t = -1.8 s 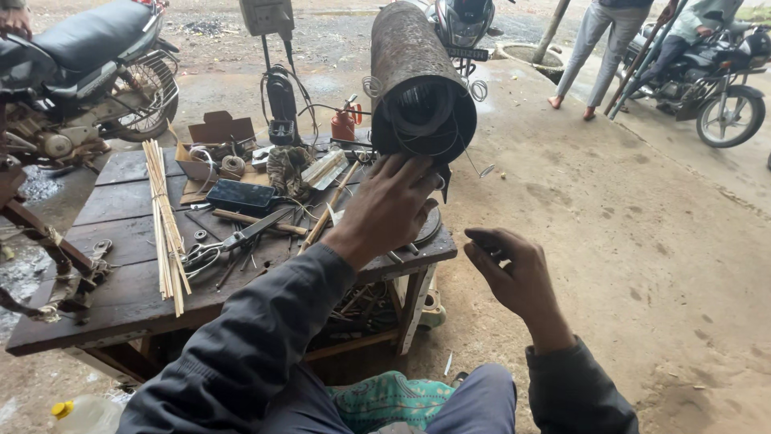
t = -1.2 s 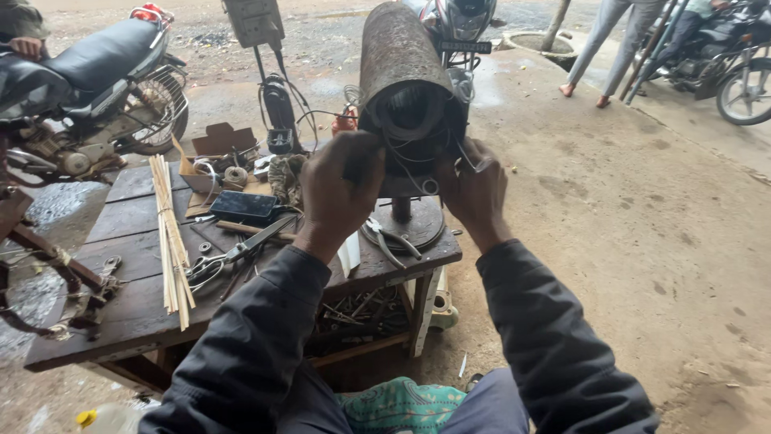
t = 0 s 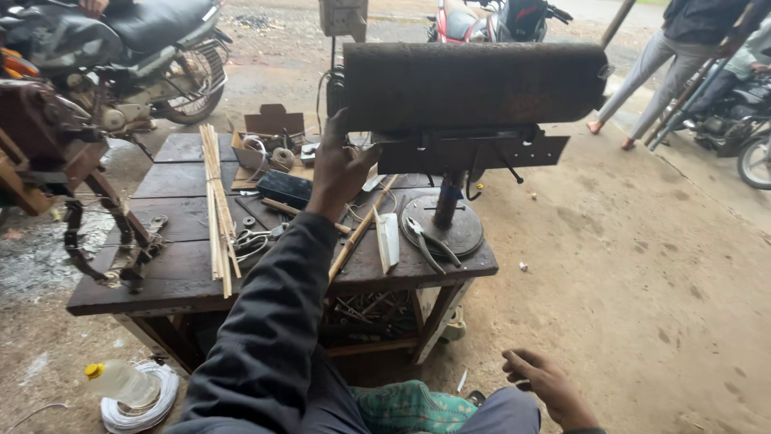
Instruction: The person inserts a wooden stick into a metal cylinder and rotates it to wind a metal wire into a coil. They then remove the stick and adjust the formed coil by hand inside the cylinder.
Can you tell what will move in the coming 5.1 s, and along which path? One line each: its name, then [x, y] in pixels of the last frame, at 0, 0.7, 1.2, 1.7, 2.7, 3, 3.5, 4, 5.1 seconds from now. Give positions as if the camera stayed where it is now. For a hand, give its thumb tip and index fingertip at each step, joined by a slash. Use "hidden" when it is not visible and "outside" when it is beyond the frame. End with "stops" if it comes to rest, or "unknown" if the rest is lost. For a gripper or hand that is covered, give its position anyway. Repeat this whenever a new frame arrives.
rusty metal cylinder (motor housing): [470, 87] [487, 110] [484, 97] stops
left hand: [378, 150]/[345, 108] [470, 245]/[483, 235] [437, 162]/[434, 155] [429, 159]/[426, 161] [446, 173]/[444, 160] [452, 170]/[458, 186] [437, 141]/[451, 150] [461, 155]/[449, 161] [451, 159]/[431, 160]
right hand: [513, 355]/[505, 359] [516, 268]/[519, 253] [468, 195]/[471, 176] [452, 240]/[453, 225] [444, 249]/[444, 222] [441, 251]/[442, 235] [440, 252]/[442, 241] stops

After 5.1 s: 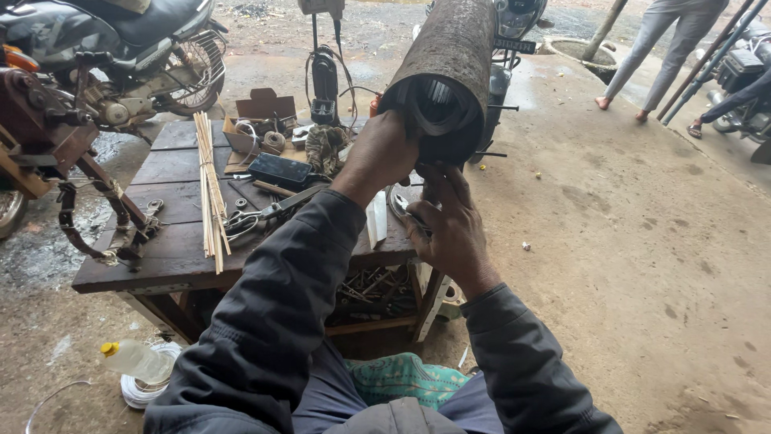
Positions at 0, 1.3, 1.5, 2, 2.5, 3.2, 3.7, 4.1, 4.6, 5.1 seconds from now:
rusty metal cylinder (motor housing): [446, 70] [430, 92] [426, 77] [447, 67] [468, 64] [472, 77] [468, 79] [465, 82] [464, 79] [470, 77]
left hand: [421, 129]/[404, 132] [339, 198]/[330, 190] [352, 165]/[347, 159] [441, 161]/[462, 132] [440, 126]/[456, 110] [436, 156]/[446, 136] [433, 140]/[436, 124] [435, 138]/[434, 126] [447, 126]/[451, 113] [444, 129]/[450, 110]
right hand: [406, 221]/[412, 212] [413, 214]/[416, 206] [421, 209]/[419, 188] [488, 148]/[482, 116] [477, 136]/[482, 133] [465, 135]/[470, 110] [467, 129]/[468, 132] [463, 128]/[462, 131] [460, 128]/[461, 135] [469, 129]/[469, 135]

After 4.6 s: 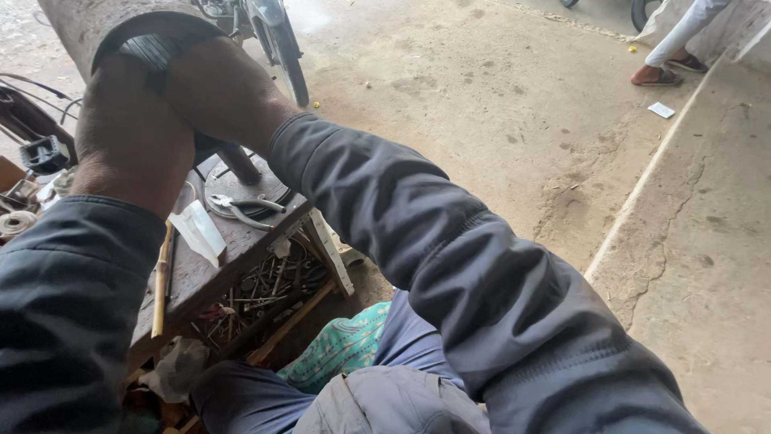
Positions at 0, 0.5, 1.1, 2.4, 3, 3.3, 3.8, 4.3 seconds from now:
rusty metal cylinder (motor housing): [127, 29] [130, 24] [115, 43] [114, 22] [76, 1] [96, 7] [104, 7] [107, 17]
left hand: [165, 95]/[161, 76] [162, 100]/[152, 74] [183, 211]/[170, 180] [209, 139]/[183, 113] [166, 154]/[144, 109] [157, 152]/[148, 112] [163, 140]/[160, 102] [142, 152]/[46, 108]
right hand: [186, 88]/[195, 95] [196, 84]/[202, 91] [268, 148]/[268, 130] [224, 119]/[199, 103] [204, 168]/[154, 96] [195, 140]/[164, 108] [209, 140]/[204, 132] [204, 160]/[176, 117]

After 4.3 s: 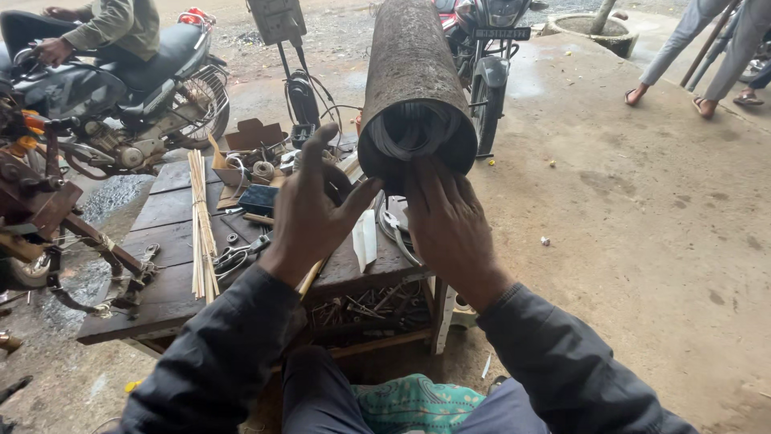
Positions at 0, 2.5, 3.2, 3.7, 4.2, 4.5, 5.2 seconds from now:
rusty metal cylinder (motor housing): [416, 87] hidden [411, 105] [411, 105] [404, 89] [403, 95] [394, 81]

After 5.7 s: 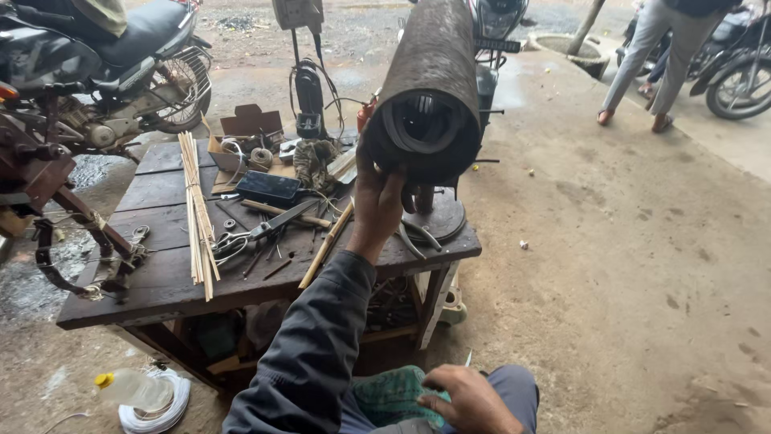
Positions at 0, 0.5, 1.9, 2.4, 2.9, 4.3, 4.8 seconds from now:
rusty metal cylinder (motor housing): [428, 87] [429, 92] [411, 84] [437, 66] [445, 72] [442, 57] [452, 57]
left hand: [399, 169]/[372, 127] [398, 170]/[372, 133] [376, 159]/[362, 90] [293, 153]/[275, 147] [469, 138]/[447, 66] [444, 160]/[451, 139] [470, 123]/[469, 107]
right hand: [421, 401]/[425, 386] [427, 426]/[429, 416] [434, 411]/[430, 411] unknown

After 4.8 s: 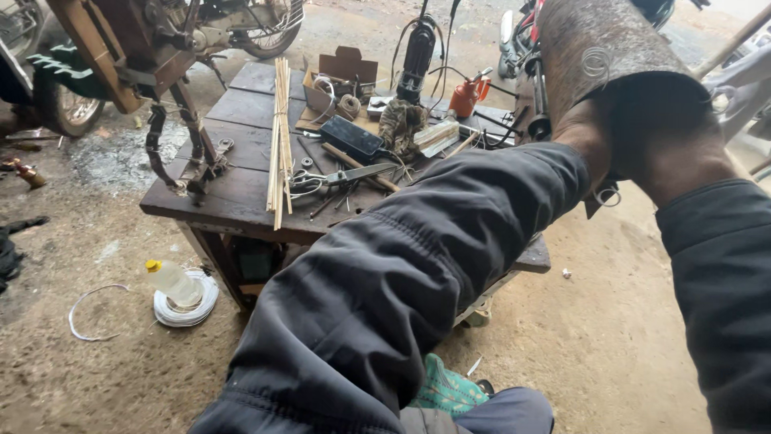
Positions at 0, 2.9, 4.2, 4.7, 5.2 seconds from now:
rusty metal cylinder (motor housing): [617, 60] [639, 109] [612, 69] stops
left hand: [602, 139]/[606, 121] [601, 144]/[612, 104] [559, 153]/[560, 93] [559, 156]/[557, 95] [554, 153]/[553, 96]
right hand: [622, 140]/[628, 113] [622, 126]/[626, 124] [591, 134]/[601, 111] [588, 146]/[591, 145] [578, 142]/[583, 142]

